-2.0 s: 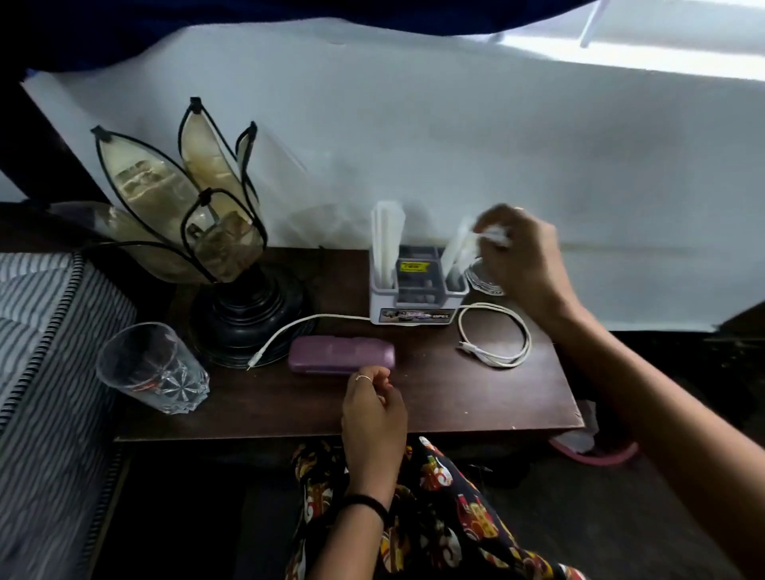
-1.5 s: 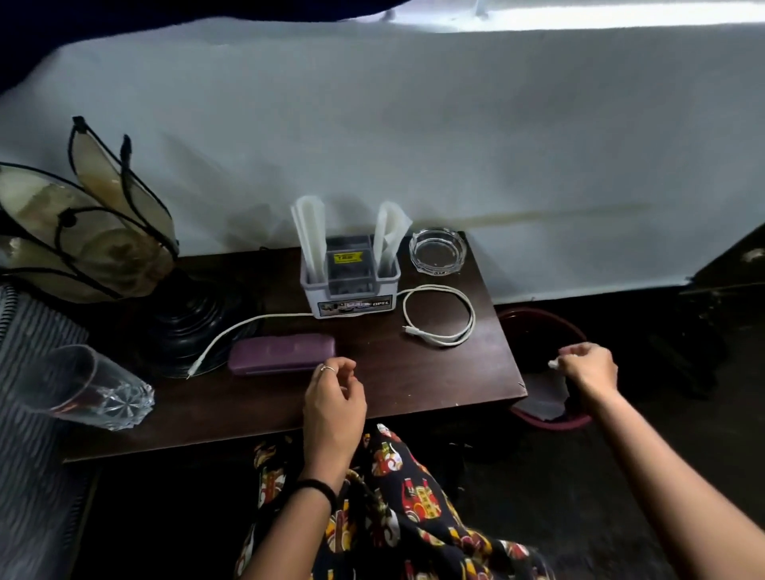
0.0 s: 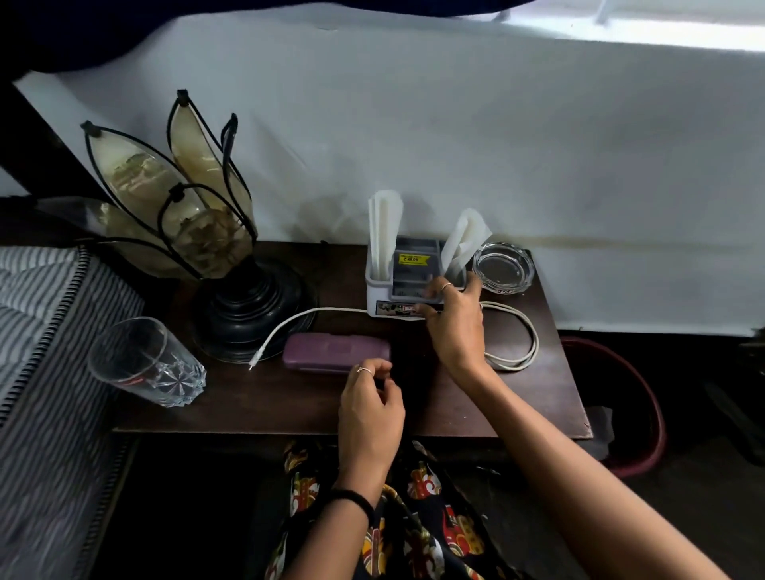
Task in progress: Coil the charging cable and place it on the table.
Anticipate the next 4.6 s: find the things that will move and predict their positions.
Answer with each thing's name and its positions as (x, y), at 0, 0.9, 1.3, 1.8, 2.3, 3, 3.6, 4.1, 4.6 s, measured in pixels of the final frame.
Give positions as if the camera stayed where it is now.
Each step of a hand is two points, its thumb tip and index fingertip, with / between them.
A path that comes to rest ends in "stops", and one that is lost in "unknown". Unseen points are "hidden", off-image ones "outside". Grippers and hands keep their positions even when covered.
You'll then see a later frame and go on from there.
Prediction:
white charging cable: (508, 325) (508, 325) (479, 316) (475, 316) (482, 306) (558, 431) outside outside outside
gray plastic organizer with tissues: (415, 280) (389, 260) (387, 268) stops
left hand: (390, 377)/(394, 362) (391, 373)/(393, 358) (388, 379)/(390, 362) (380, 370)/(384, 360) (387, 388)/(393, 366) (474, 434)/(484, 432) outside (569, 567)/(624, 469) (604, 533)/(610, 418)
right hand: (422, 307)/(428, 293) (406, 289)/(405, 269) (364, 311)/(354, 306) (351, 308)/(341, 305) (367, 277)/(366, 267) (622, 359)/(626, 348) outside outside outside

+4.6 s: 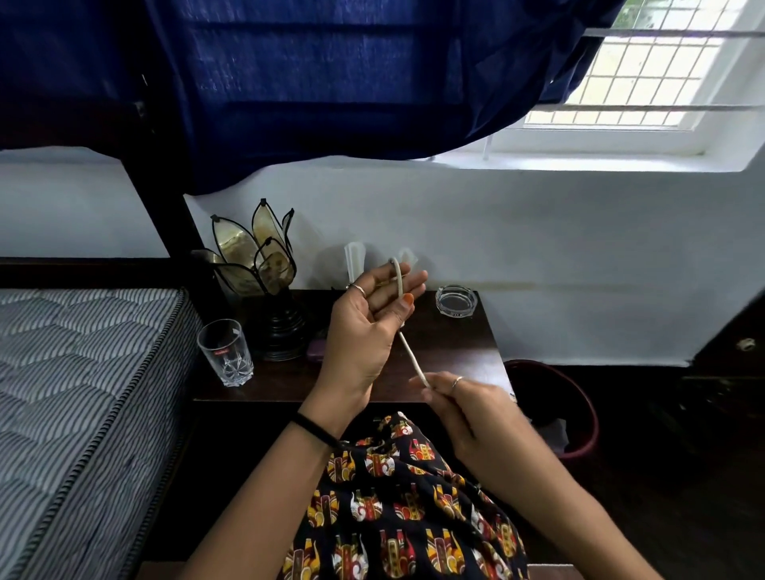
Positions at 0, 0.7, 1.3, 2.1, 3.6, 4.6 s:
white charging cable: (403, 335) (427, 324) (457, 336) (407, 301) (447, 309) (454, 308)
left hand: (412, 297)/(410, 267) (421, 323)/(449, 320) (432, 308)/(458, 318) (416, 277)/(422, 247) (422, 275)/(454, 270) (446, 297)/(479, 308)
right hand: (420, 389)/(403, 376) (414, 301)/(438, 300) (457, 286)/(449, 310) (431, 404)/(418, 386) (462, 346)/(432, 365) (464, 305)/(464, 295)

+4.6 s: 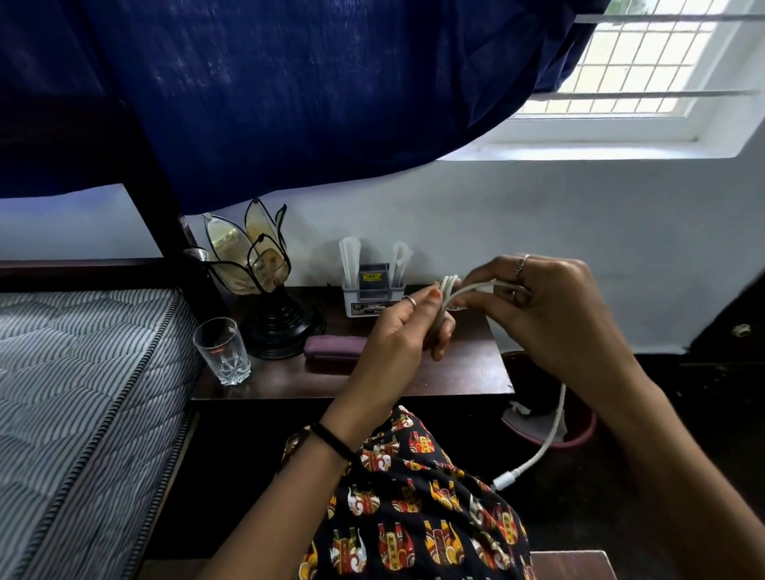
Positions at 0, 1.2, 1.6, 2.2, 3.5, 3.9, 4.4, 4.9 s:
white charging cable: (447, 299) (417, 291) (439, 329) (442, 334) (418, 354) (418, 345) (432, 341) (434, 337)
left hand: (439, 289)/(472, 299) (420, 292)/(438, 290) (437, 304)/(460, 338) (428, 303)/(463, 313) (408, 329)/(420, 340) (407, 323)/(417, 333) (423, 330)/(418, 333) (424, 324)/(415, 324)
right hand: (457, 296)/(456, 286) (422, 409)/(404, 408) (455, 323)/(446, 332) (449, 298)/(437, 300) (422, 338)/(408, 340) (422, 342)/(418, 330) (438, 330)/(442, 327) (440, 324)/(446, 325)

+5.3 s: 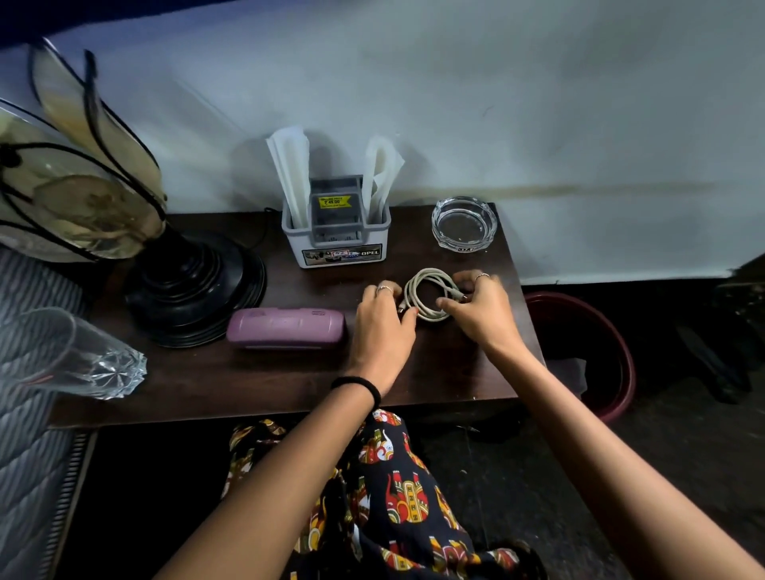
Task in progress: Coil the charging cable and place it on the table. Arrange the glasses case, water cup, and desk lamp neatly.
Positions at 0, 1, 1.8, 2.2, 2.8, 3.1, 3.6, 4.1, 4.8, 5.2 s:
purple glasses case: (286, 326) (294, 326) (337, 296) (339, 290) (329, 294) stops
clear drinking glass: (79, 356) (79, 356) (79, 356) (79, 356) (79, 356) (79, 356) (73, 357) (113, 362) (423, 255) (476, 192)
left hand: (415, 304)/(402, 290) (268, 361)/(223, 308) (323, 317)/(277, 275) (325, 307)/(282, 270) (279, 355)/(238, 324) (176, 420)/(144, 406) (139, 439)/(70, 425) (139, 441)/(74, 417) (306, 373)/(265, 340) (340, 349)/(301, 325)
right hand: (436, 300)/(452, 280) (328, 353)/(322, 299) (368, 290)/(376, 287) (370, 277)/(386, 273) (332, 290)/(349, 287) (151, 366)/(175, 322) (1, 417)/(26, 299) (54, 402)/(66, 310) (396, 268)/(426, 196) (452, 185)/(492, 131)

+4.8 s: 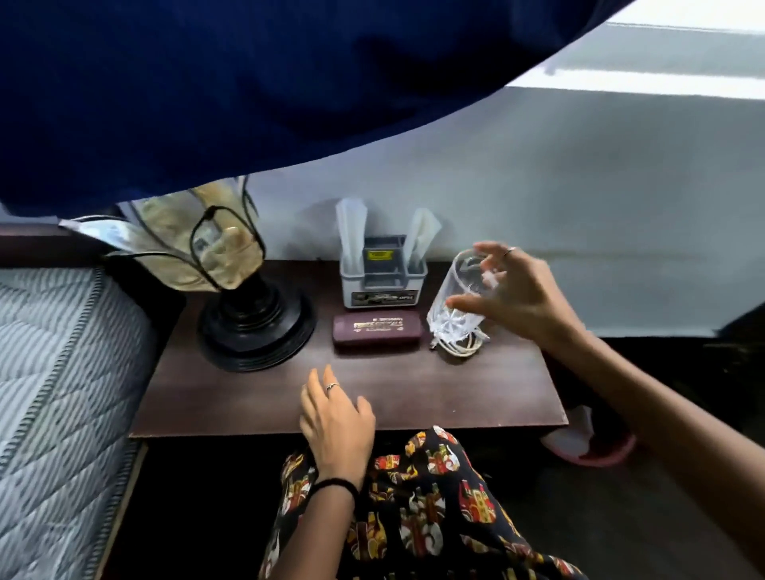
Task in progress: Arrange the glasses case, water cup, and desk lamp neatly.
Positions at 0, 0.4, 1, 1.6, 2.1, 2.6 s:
clear drinking glass: (463, 297) (498, 251) (492, 257) stops
left hand: (359, 394)/(323, 364) (384, 376)/(351, 354) (385, 375)/(352, 351) (301, 332)/(225, 323) (254, 274)/(157, 260) (249, 255)/(160, 226)
right hand: (447, 304)/(468, 252) (481, 245)/(510, 207) (473, 255)/(502, 222) (412, 270)/(422, 234) (269, 361)/(278, 312) (267, 347)/(269, 303)

